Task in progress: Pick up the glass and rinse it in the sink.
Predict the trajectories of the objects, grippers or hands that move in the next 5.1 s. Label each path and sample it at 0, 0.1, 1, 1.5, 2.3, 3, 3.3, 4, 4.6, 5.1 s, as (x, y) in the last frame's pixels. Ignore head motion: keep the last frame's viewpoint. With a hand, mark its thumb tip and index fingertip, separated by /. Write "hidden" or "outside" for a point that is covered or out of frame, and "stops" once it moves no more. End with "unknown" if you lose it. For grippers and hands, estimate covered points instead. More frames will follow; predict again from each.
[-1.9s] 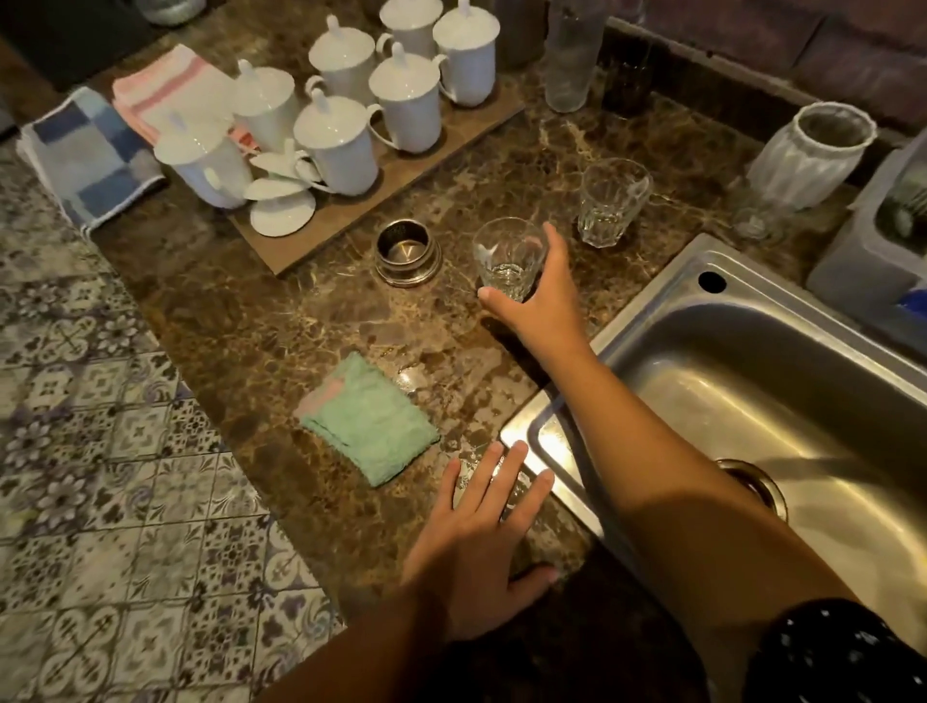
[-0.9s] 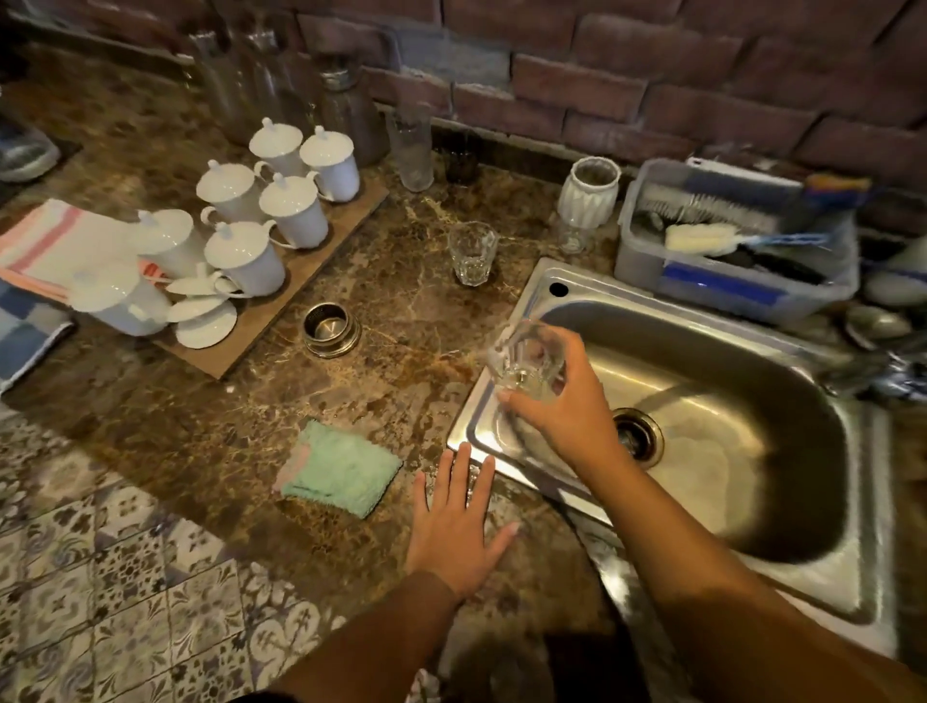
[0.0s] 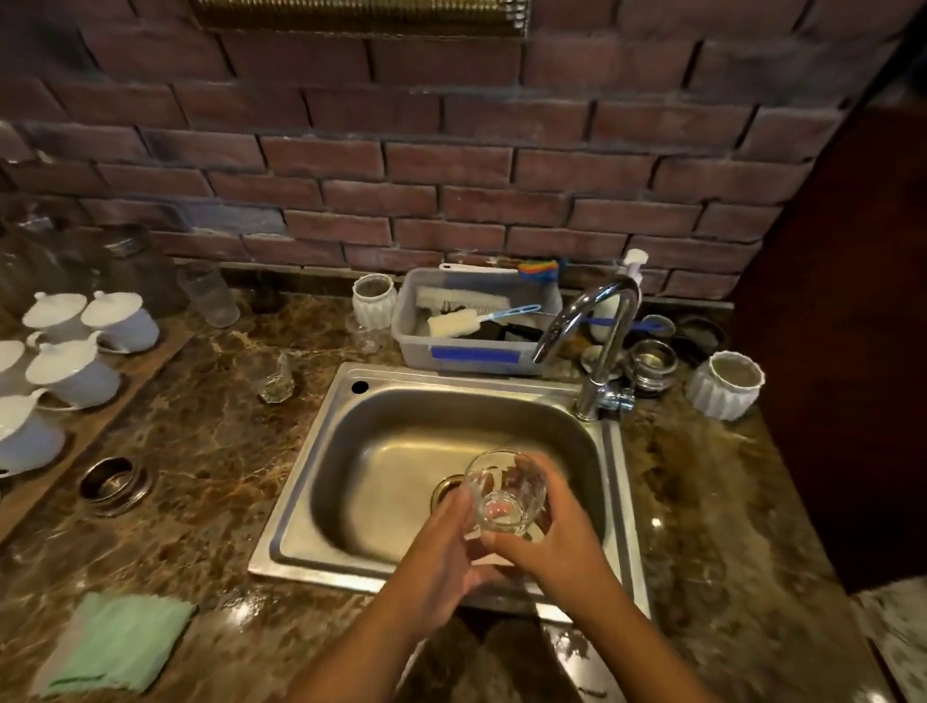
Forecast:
clear faceted glass: (504, 491) (516, 486) (536, 421) (524, 417) (513, 432) (489, 434) (503, 421) (503, 416) (498, 406) (503, 403)
left hand: (477, 481)/(501, 484) (499, 479)/(514, 481) (521, 406)/(533, 427) (503, 406)/(520, 420) (499, 418)/(513, 438) (467, 409)/(493, 426) (486, 399)/(500, 415) (480, 408)/(497, 412) (475, 391)/(491, 401) (482, 392)/(500, 401)
right hand: (479, 543)/(507, 461) (492, 535)/(518, 458) (639, 356)/(613, 372) (641, 363)/(614, 377) (617, 388)/(633, 372) (482, 459)/(468, 452) (496, 439)/(477, 433) (492, 417)/(475, 428) (492, 427)/(490, 420) (489, 423)/(487, 393)

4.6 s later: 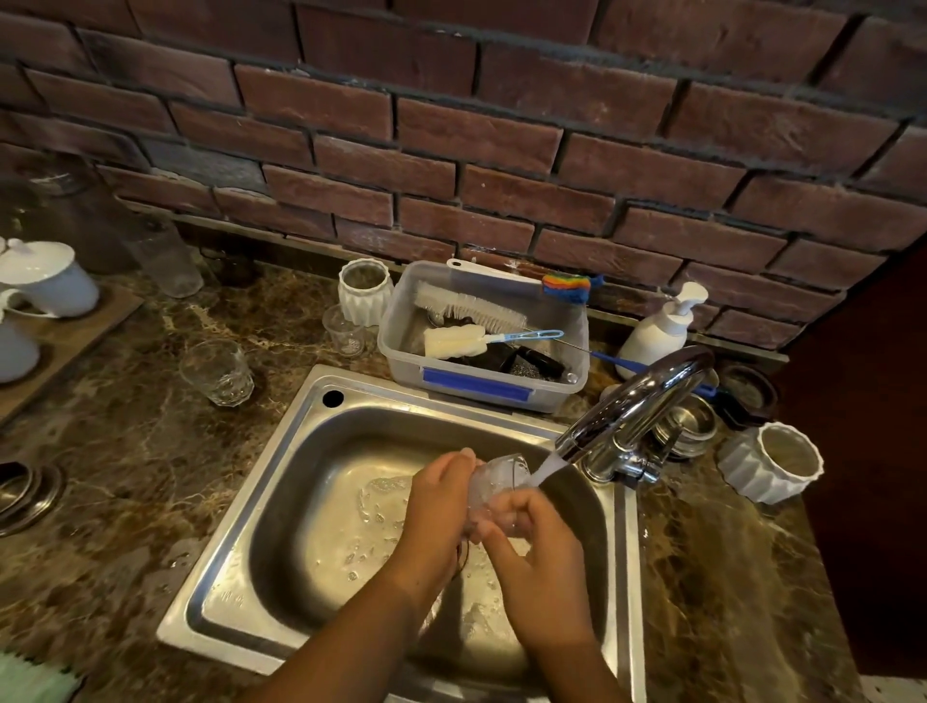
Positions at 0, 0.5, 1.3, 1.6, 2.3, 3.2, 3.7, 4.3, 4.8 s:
clear faceted glass: (497, 488) (504, 488) (509, 490) (498, 501) (500, 489) (500, 495) (502, 492) (501, 513) (500, 503)
left hand: (468, 452)/(487, 466) (477, 455)/(500, 470) (484, 452)/(503, 470) (485, 474)/(498, 493) (476, 469)/(497, 483) (469, 470)/(491, 485) (473, 469)/(496, 482) (501, 489)/(514, 507) (502, 483)/(510, 506)
right hand: (485, 517)/(483, 511) (482, 519)/(486, 475) (495, 492)/(470, 484) (475, 536)/(457, 526) (477, 507)/(459, 523) (480, 506)/(450, 506) (481, 509)/(456, 510) (467, 547)/(451, 536) (475, 553)/(455, 539)

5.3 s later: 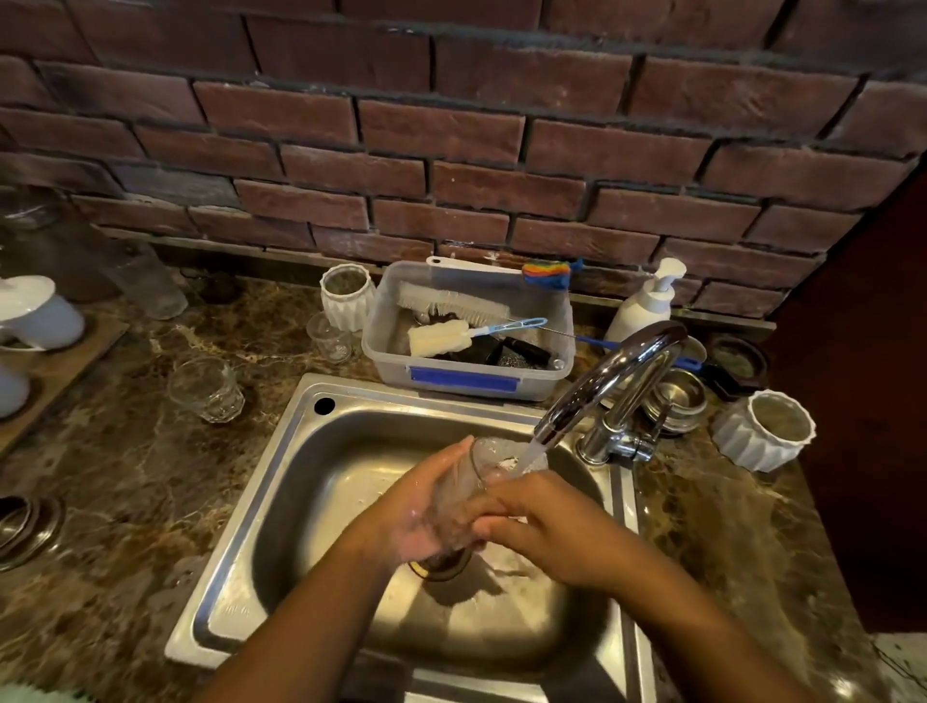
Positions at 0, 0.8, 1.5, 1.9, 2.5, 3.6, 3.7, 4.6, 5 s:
clear faceted glass: (479, 486) (508, 498) (499, 508) (501, 508) (481, 469) (484, 488) (490, 514) (493, 502) (498, 519)
left hand: (478, 438)/(517, 470) (495, 449)/(549, 473) (484, 461)/(539, 498) (491, 457)/(541, 490) (469, 434)/(513, 458) (465, 452)/(509, 470) (477, 456)/(515, 483) (477, 459)/(535, 494) (480, 472)/(532, 502)
right hand: (470, 522)/(451, 523) (508, 419)/(510, 442) (501, 420)/(504, 443) (490, 418)/(493, 444) (466, 434)/(480, 436) (492, 435)/(493, 469) (484, 429)/(484, 459) (515, 417)/(504, 438) (497, 434)/(504, 478)

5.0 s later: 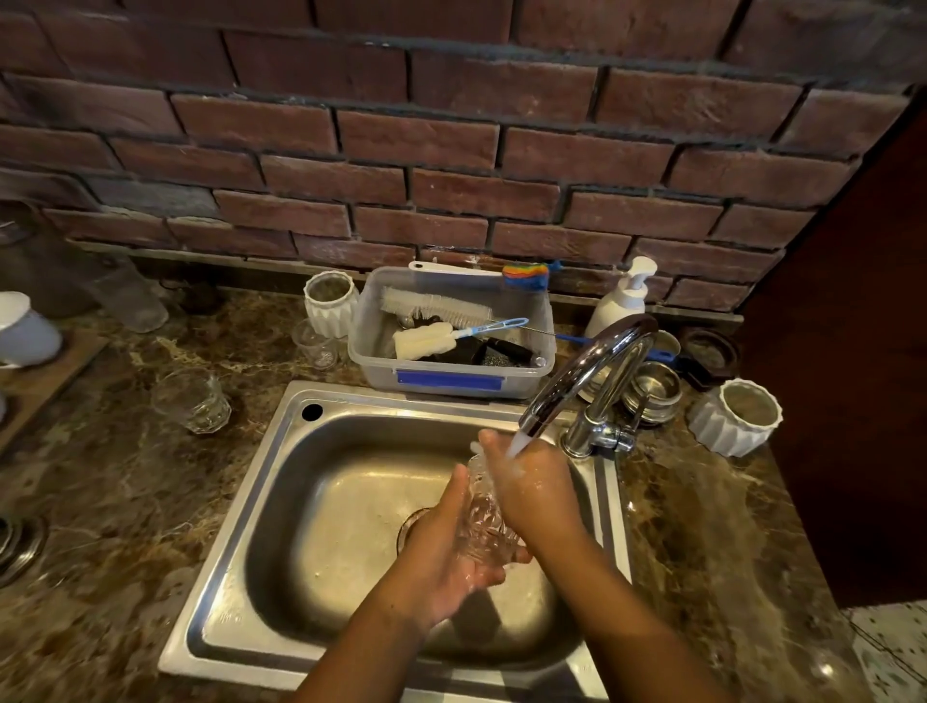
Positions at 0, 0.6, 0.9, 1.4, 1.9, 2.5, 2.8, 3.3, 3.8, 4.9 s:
clear faceted glass: (488, 510) (480, 487) (497, 474) (481, 487) (479, 479) (477, 487) (473, 488) (491, 486) (498, 490) (495, 469)
left hand: (469, 466)/(520, 492) (465, 453)/(496, 475) (485, 456)/(495, 454) (469, 462)/(488, 466) (459, 447)/(485, 466) (458, 450)/(483, 480) (454, 454)/(478, 471) (469, 456)/(491, 480) (493, 459)/(514, 491) (472, 434)/(499, 447)
right hand: (484, 429)/(492, 471) (459, 524)/(445, 519) (488, 471)/(475, 499) (468, 490)/(448, 501) (456, 505)/(441, 509) (451, 528)/(442, 523) (451, 504)/(435, 516) (471, 513)/(455, 518) (484, 521)/(473, 530) (481, 459)/(476, 485)

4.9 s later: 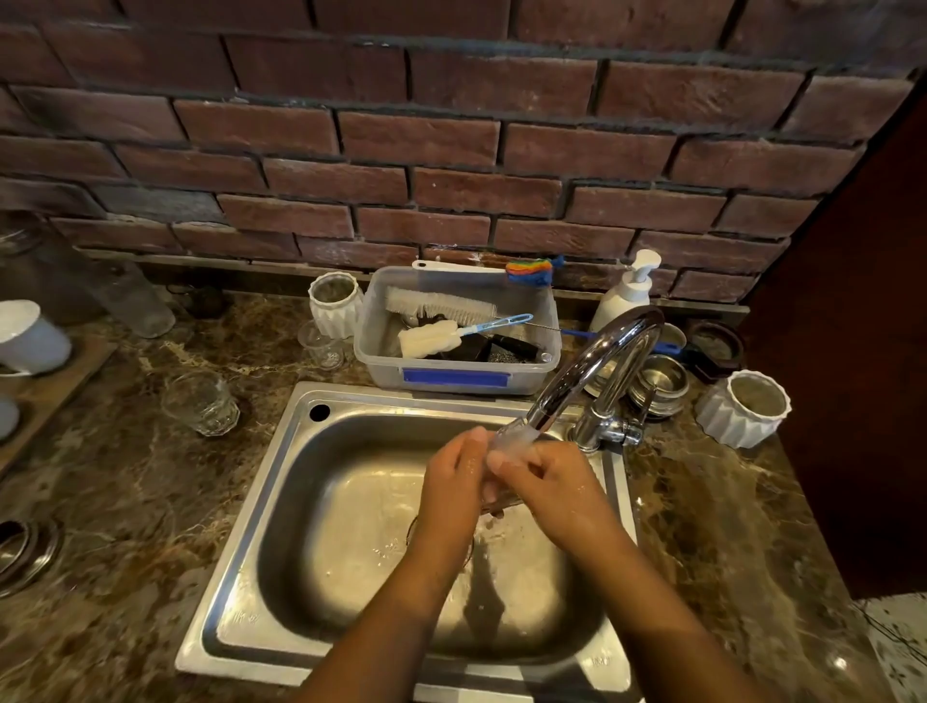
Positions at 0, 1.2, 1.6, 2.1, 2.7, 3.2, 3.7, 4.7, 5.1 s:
clear faceted glass: (504, 464) (510, 468) (500, 477) (504, 479) (499, 479) (495, 488) (492, 549) (498, 626) (607, 570)
left hand: (480, 430)/(507, 443) (464, 430)/(507, 429) (449, 432)/(494, 428) (457, 442)/(493, 435) (456, 439)/(488, 429) (474, 450)/(487, 431) (474, 470)/(493, 462) (472, 543)/(507, 568) (585, 522)/(589, 518)
right hand: (490, 454)/(486, 480) (479, 512)/(507, 436) (478, 534)/(498, 444) (479, 534)/(501, 444) (479, 534)/(497, 446) (475, 543)/(491, 453) (475, 554)/(491, 493) (495, 598)/(481, 598) (586, 580)/(604, 522)

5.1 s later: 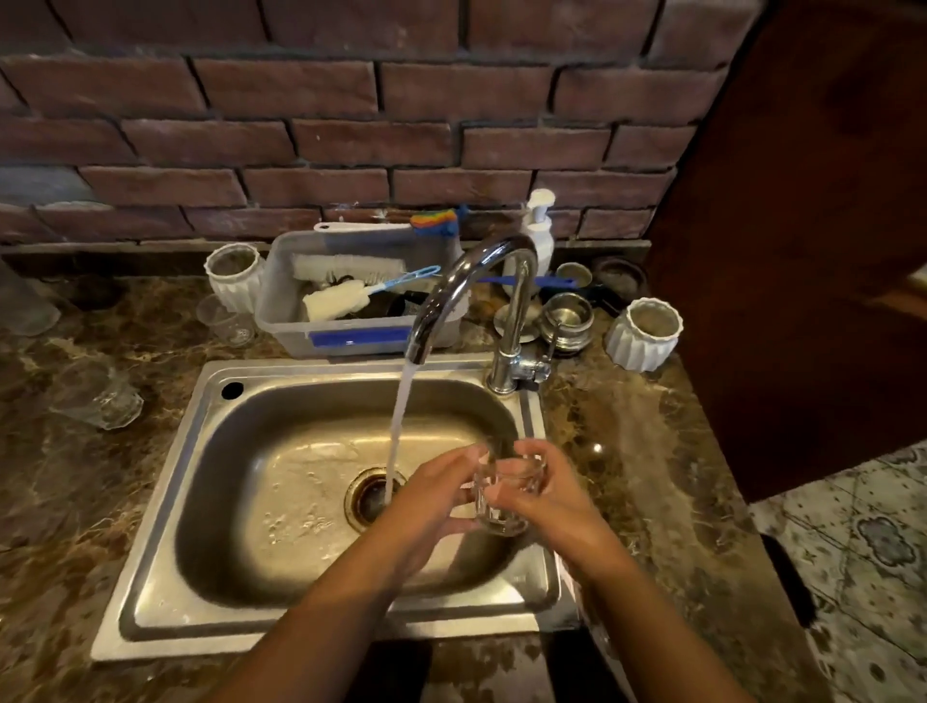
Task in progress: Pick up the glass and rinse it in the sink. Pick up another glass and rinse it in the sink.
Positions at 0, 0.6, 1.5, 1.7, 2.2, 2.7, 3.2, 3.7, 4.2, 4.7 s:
clear faceted glass: (508, 490) (593, 414) (602, 413) (602, 410) (591, 418) stops
clear faceted glass: (97, 394) (97, 394) (97, 394) (97, 394) (97, 394) (97, 394) (97, 394) (100, 387) (109, 412) (316, 495)
left hand: (481, 448)/(492, 447) (547, 489)/(540, 457) (540, 631)/(505, 545) (541, 631)/(505, 545) (522, 626)/(496, 554) (260, 649)/(253, 601) (221, 655)/(219, 595) (224, 646)/(222, 590) (226, 650)/(225, 594) (297, 638)/(275, 610)
right hand: (485, 501)/(507, 449) (572, 439)/(597, 384) (579, 427)/(615, 382) (579, 426)/(618, 381) (571, 492)/(605, 467) (315, 574)/(302, 576) (129, 475)/(151, 428) (72, 422)/(123, 351) (84, 450)/(116, 389) (286, 535)/(323, 461)

